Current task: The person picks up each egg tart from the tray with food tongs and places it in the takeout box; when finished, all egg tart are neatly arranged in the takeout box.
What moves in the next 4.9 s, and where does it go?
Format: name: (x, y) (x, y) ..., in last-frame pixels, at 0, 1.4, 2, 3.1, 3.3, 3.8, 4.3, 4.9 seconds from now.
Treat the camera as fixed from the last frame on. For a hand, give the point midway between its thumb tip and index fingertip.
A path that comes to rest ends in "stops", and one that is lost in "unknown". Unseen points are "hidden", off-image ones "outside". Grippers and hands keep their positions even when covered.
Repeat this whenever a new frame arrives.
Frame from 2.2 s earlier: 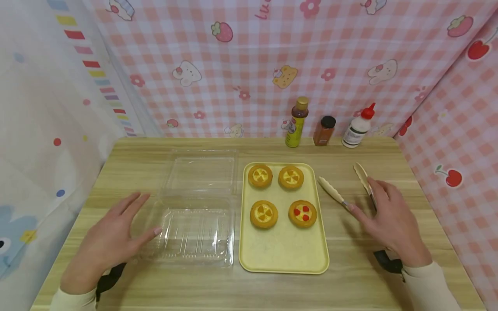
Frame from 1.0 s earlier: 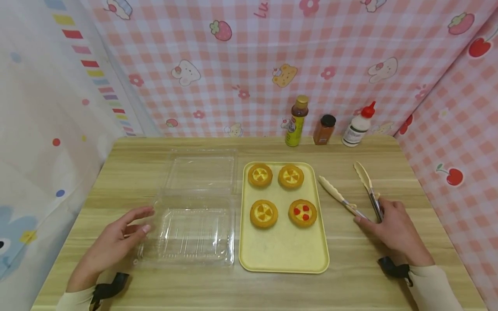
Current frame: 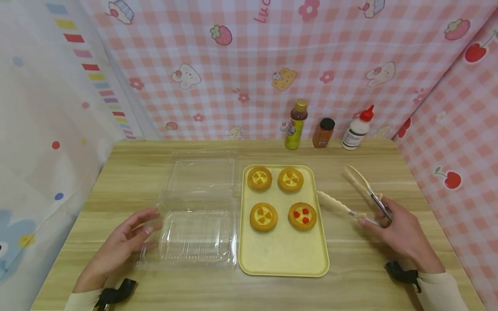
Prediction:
metal food tongs with cream tips: (363, 206) (342, 227) (343, 227) (310, 212) (298, 209) (261, 212) (228, 220) (205, 230)
egg tart with red topping: (303, 216) (303, 216) (303, 214) (270, 205) (257, 205) (220, 211) (191, 225) (168, 240)
right hand: (362, 214) (337, 231) (338, 229) (310, 214) (298, 212) (263, 211) (235, 217) (213, 227)

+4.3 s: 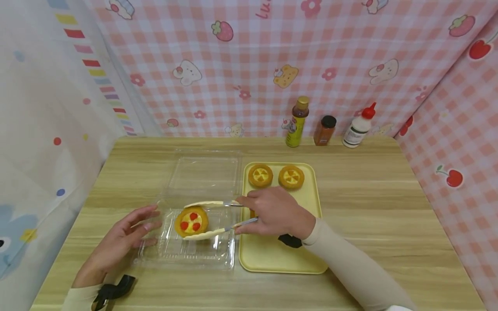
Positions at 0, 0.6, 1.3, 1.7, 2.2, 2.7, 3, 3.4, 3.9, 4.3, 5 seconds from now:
metal food tongs with cream tips: (229, 217) (206, 226) (202, 230) (201, 229) (201, 224) (220, 215) (244, 211) (275, 208) (296, 215) (300, 219) (300, 220)
egg tart with red topping: (191, 222) (169, 237) (169, 242) stops
right hand: (235, 214) (214, 224) (207, 228) (206, 227) (209, 222) (226, 214) (249, 211) (278, 209) (298, 215) (300, 220) (300, 221)

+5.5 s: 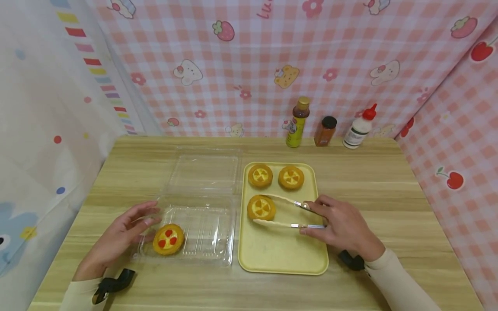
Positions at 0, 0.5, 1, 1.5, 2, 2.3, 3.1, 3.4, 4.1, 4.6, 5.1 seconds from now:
metal food tongs with cream tips: (298, 215) (281, 208) (259, 202) (234, 206) (223, 212) (222, 213) (229, 206) (246, 201) (287, 195) (313, 189) (323, 192)
egg tart with orange topping: (261, 209) (244, 204) (221, 200) (198, 208) (190, 214) stops
right hand: (298, 216) (282, 210) (263, 205) (239, 207) (228, 212) (227, 212) (234, 207) (250, 203) (287, 198) (312, 192) (323, 194)

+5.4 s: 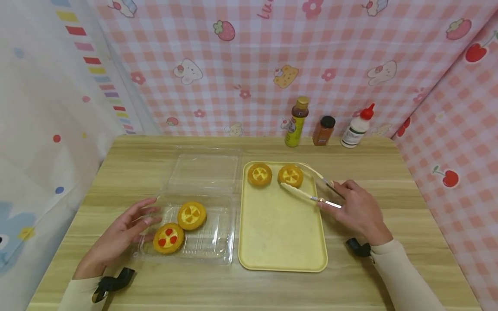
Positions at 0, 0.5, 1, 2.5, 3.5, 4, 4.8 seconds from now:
metal food tongs with cream tips: (321, 190) (322, 191) (322, 190) (264, 209) (233, 233) (235, 230) (251, 208)
egg tart with orange topping: (290, 176) (291, 176) (290, 174) (225, 201) (197, 237) (209, 238) (209, 238)
right hand: (320, 193) (320, 194) (321, 194) (266, 211) (240, 231) (241, 228) (256, 209)

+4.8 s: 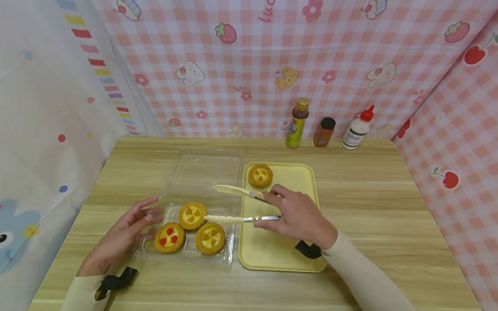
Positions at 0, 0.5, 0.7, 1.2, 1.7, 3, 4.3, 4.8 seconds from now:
metal food tongs with cream tips: (251, 207) (270, 192) (278, 188) (288, 186) (289, 188) (273, 197) (241, 212) (246, 209)
egg tart with orange topping: (261, 175) (261, 175) (261, 175) (261, 175) (261, 175) (236, 186) (211, 214) (217, 213)
right hand: (256, 209) (273, 195) (280, 191) (288, 189) (289, 190) (275, 202) (248, 213) (252, 209)

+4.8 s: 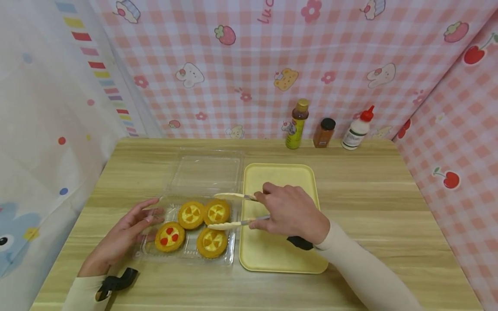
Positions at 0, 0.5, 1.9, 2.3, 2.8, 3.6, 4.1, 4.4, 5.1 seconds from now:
metal food tongs with cream tips: (247, 210) (252, 209) (338, 187) (353, 187) (359, 194) (360, 200) stops
right hand: (252, 211) (257, 210) (336, 192) (349, 192) (354, 200) (353, 208) (355, 190) (339, 188) (268, 181)

